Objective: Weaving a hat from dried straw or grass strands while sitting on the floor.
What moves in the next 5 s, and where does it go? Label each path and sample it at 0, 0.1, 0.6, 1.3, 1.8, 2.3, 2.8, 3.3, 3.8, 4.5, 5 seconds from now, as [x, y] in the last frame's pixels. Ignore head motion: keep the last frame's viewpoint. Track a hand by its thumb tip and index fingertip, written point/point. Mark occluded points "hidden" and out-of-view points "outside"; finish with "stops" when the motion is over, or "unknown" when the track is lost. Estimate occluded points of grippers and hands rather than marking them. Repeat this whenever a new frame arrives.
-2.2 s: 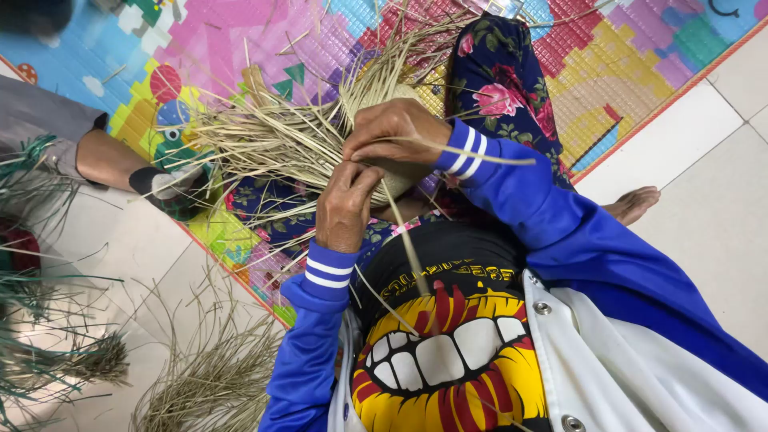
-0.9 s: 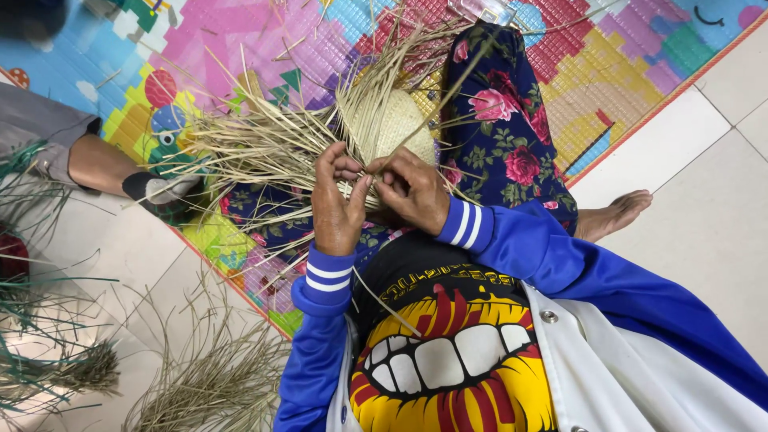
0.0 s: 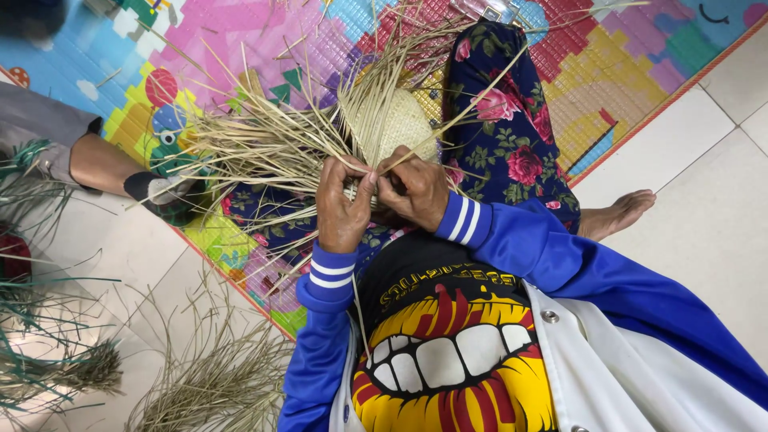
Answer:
partly woven straw hat with loose strands: [384, 144] [383, 144] [375, 144] [374, 142] [369, 145] [370, 141] [373, 145] [369, 149] [379, 151] [371, 149] [373, 147]
left hand: [375, 171]/[370, 174] [373, 169]/[365, 173] [371, 168]/[365, 171] [369, 171]/[355, 160] [364, 169]/[350, 146] [147, 174]/[51, 208] [363, 188]/[366, 169] [261, 210]/[239, 223] [312, 99]/[283, 61] [256, 172]/[250, 166] [373, 181]/[368, 172]
right hand: [375, 177]/[375, 171] [375, 178]/[375, 170] [399, 125]/[402, 125] [370, 161]/[374, 158] [365, 172]/[368, 162] [372, 170]/[374, 161] [370, 171]/[375, 165] [367, 171]/[370, 165] [381, 178]/[382, 170] [368, 174]/[371, 167] [368, 173]/[373, 166]

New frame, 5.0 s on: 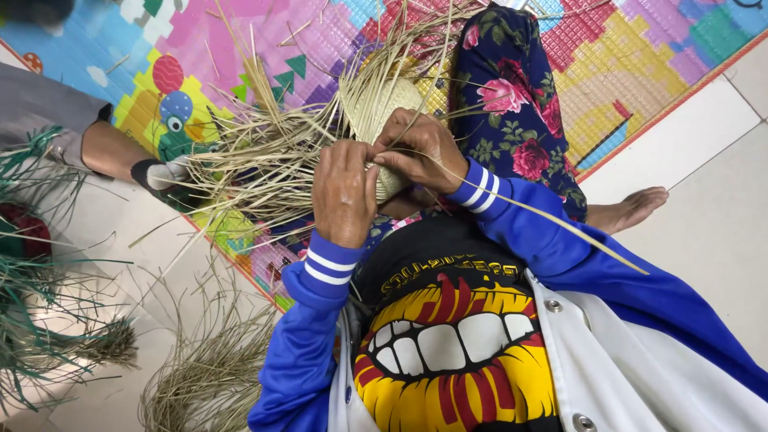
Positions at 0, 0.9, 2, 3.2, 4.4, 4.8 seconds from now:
left hand: [376, 170]/[372, 161] [365, 164]/[361, 158] [374, 161]/[370, 148] [379, 159]/[369, 153] [377, 158]/[368, 152] [369, 155]/[369, 159]
right hand: [372, 162]/[377, 155] [372, 161]/[376, 155] [377, 157]/[377, 152] [396, 106]/[397, 102] [386, 170]/[388, 164] [374, 122]/[373, 116]

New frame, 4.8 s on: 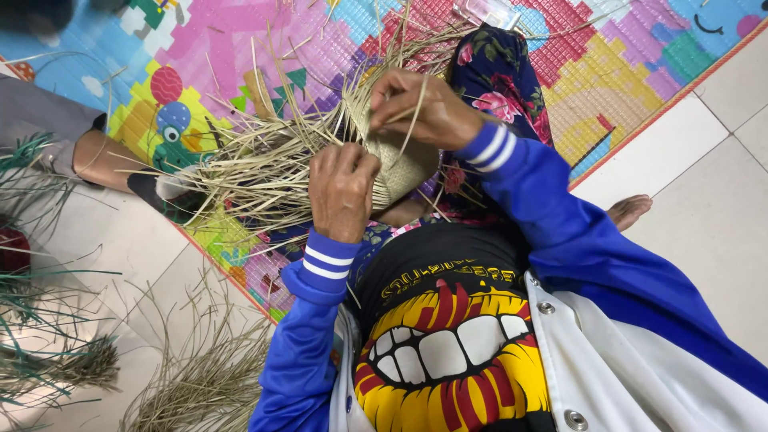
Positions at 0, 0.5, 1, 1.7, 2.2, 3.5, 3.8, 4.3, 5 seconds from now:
left hand: [370, 164]/[371, 167] [375, 151]/[367, 159] [382, 162]/[368, 161] [373, 156]/[366, 160] [369, 150]/[368, 160] [378, 159]/[366, 162] [375, 159]/[367, 156] [367, 148]/[367, 157] [380, 155]/[369, 156]
right hand: [376, 132]/[375, 126] [363, 98]/[364, 80] [384, 156]/[377, 145] [385, 166]/[379, 166] [348, 147]/[336, 142] [380, 141]/[385, 137] [390, 175]/[385, 170] [338, 143]/[327, 140] [369, 156]/[378, 144]

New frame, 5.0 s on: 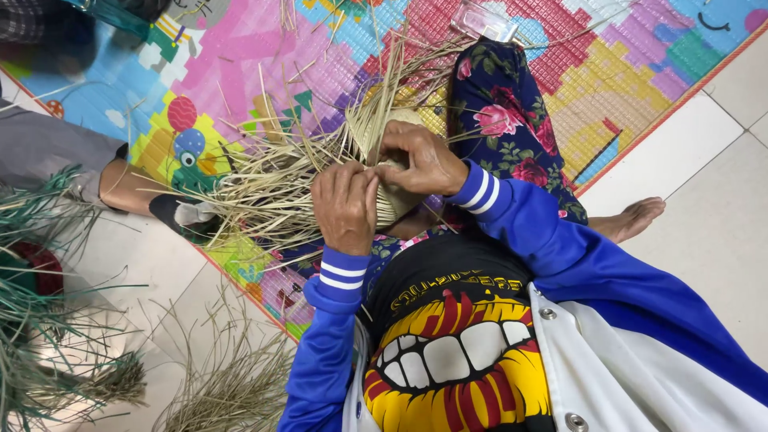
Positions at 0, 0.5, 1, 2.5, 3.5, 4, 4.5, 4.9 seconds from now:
left hand: [381, 173]/[371, 174] [378, 164]/[369, 162] [383, 170]/[375, 174] [382, 172]/[364, 160] [373, 173]/[365, 176] [373, 167]/[370, 171] [374, 164]/[369, 155] [372, 167]/[370, 166]
right hand: [371, 173]/[379, 162] [385, 155]/[377, 150] [363, 140]/[355, 137] [391, 134]/[389, 127] [386, 138]/[388, 132] [369, 161]/[377, 157] [384, 163]/[384, 154] [361, 141]/[362, 135]

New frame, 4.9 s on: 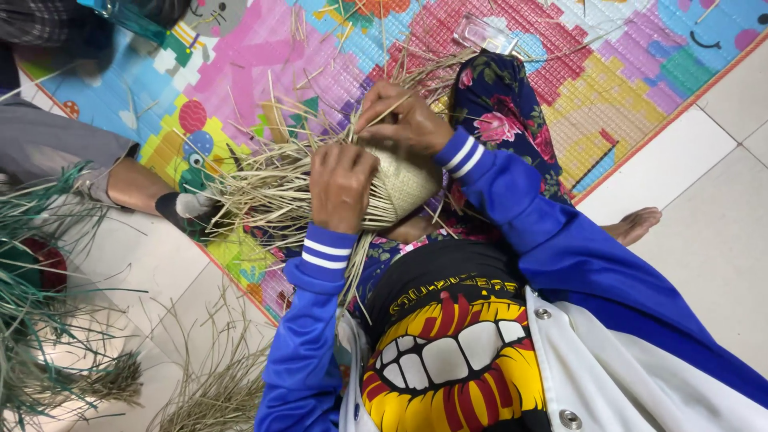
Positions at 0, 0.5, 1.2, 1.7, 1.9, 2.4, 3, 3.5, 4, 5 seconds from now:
left hand: [370, 163]/[368, 161] [375, 155]/[363, 150] [375, 163]/[369, 162] [369, 159]/[366, 153] [372, 156]/[369, 154] [381, 155]/[370, 150] [381, 151]/[370, 157] [379, 158]/[371, 157] [373, 157]/[368, 154] [364, 156]/[363, 153]
right hand: [361, 137]/[362, 131] [395, 104]/[401, 103] [368, 160]/[367, 149] [375, 150]/[376, 149] [382, 147]/[377, 152] [355, 134]/[353, 133] [381, 139]/[372, 135] [372, 147]/[379, 143] [374, 138]/[380, 133] [376, 151]/[368, 148]

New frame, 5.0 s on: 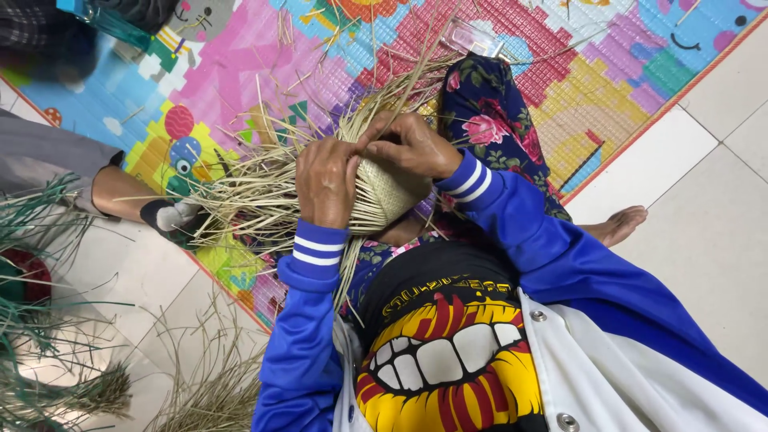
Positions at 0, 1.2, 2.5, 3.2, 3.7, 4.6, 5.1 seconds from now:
right hand: [368, 151]/[359, 148] [356, 109]/[351, 97] [363, 154]/[364, 151] [351, 146]/[368, 140] [356, 146]/[369, 142] [323, 149]/[326, 147] [371, 168]/[377, 153]

